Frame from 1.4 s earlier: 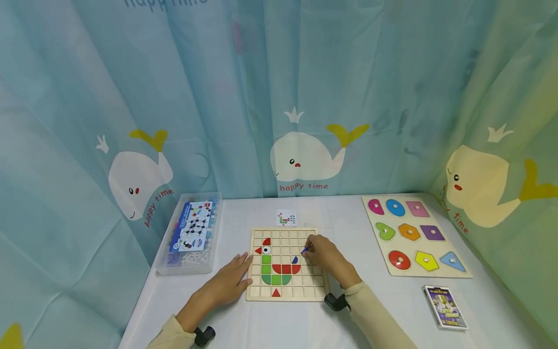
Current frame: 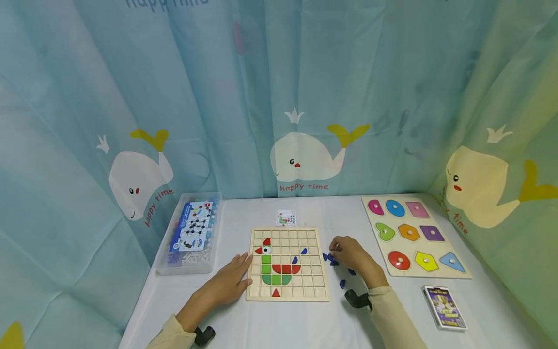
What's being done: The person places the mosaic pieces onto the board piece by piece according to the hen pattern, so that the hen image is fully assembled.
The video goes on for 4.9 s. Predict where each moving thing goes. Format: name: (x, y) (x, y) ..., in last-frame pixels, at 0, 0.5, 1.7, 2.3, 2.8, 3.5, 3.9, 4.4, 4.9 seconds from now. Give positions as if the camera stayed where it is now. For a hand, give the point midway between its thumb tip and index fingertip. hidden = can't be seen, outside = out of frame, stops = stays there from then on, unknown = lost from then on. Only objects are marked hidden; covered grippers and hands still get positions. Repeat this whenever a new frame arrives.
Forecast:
blue semicircle mosaic piece: (334, 252) (339, 249) (342, 246) (344, 247) (344, 246) (317, 252) (307, 257) stops
right hand: (342, 253) (349, 251) (354, 248) (354, 250) (352, 250) (326, 256) (317, 262) (316, 260) (342, 254)

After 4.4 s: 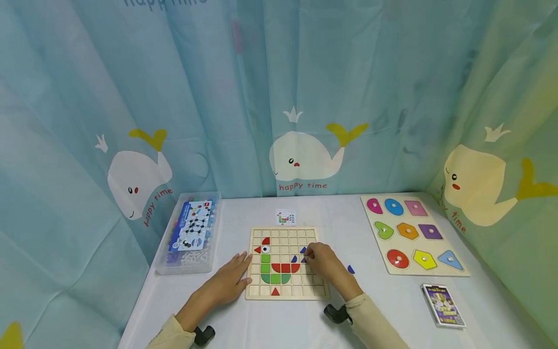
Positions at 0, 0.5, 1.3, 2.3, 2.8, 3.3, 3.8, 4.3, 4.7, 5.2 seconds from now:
blue semicircle mosaic piece: (350, 269) (351, 268) (352, 267) (359, 259) (357, 256) (357, 255) (358, 258) (339, 257) (315, 261) (306, 266)
right hand: (316, 259) (341, 252) (364, 267) (369, 259) (366, 256) (365, 256) (367, 262) (347, 260) (322, 266) (315, 271)

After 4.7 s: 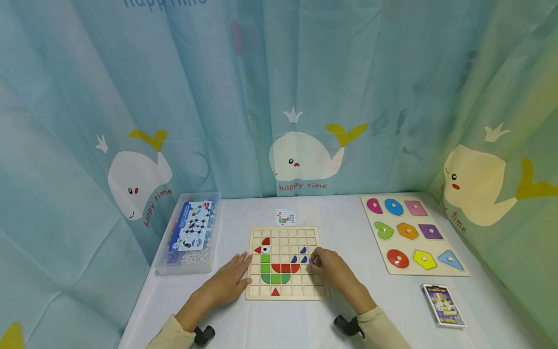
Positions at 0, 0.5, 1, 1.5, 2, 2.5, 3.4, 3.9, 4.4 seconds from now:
blue semicircle mosaic piece: (315, 261) (306, 266) stops
blue semicircle mosaic piece: hidden hidden hidden (325, 254) (328, 249) (328, 248) (331, 247) (329, 244) (314, 245)
right hand: (322, 266) (315, 271) (316, 269) (335, 254) (338, 252) (339, 251) (344, 248) (341, 249) (326, 248)

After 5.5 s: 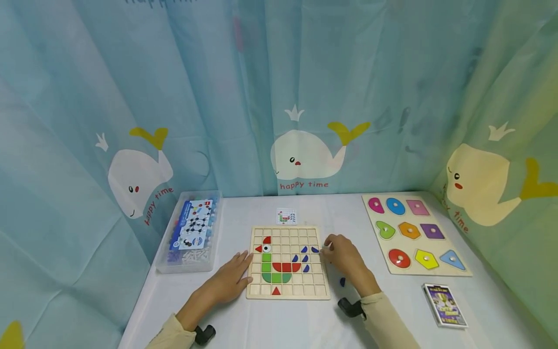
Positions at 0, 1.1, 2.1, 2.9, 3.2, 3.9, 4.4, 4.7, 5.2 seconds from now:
blue semicircle mosaic piece: hidden (334, 251) (334, 250) (317, 252) (315, 255) stops
right hand: (335, 251) (347, 253) (345, 254) (328, 256) (325, 259) (327, 262) (335, 259) (351, 258) (348, 262)

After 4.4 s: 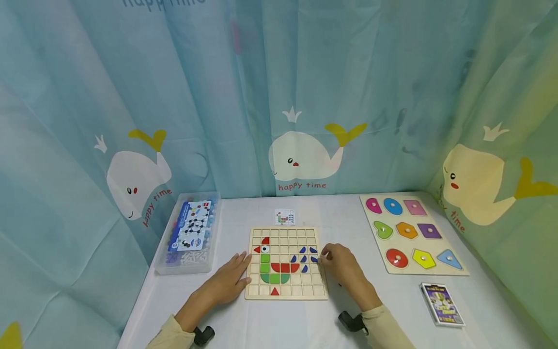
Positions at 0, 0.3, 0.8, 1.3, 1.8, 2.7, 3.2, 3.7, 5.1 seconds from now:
blue semicircle mosaic piece: (334, 258) (334, 258) (334, 258) (335, 258) (334, 257) (316, 264) (316, 268) stops
right hand: (333, 259) (349, 258) (346, 262) (349, 261) (346, 260) (329, 269) (328, 273) (336, 271) (352, 277)

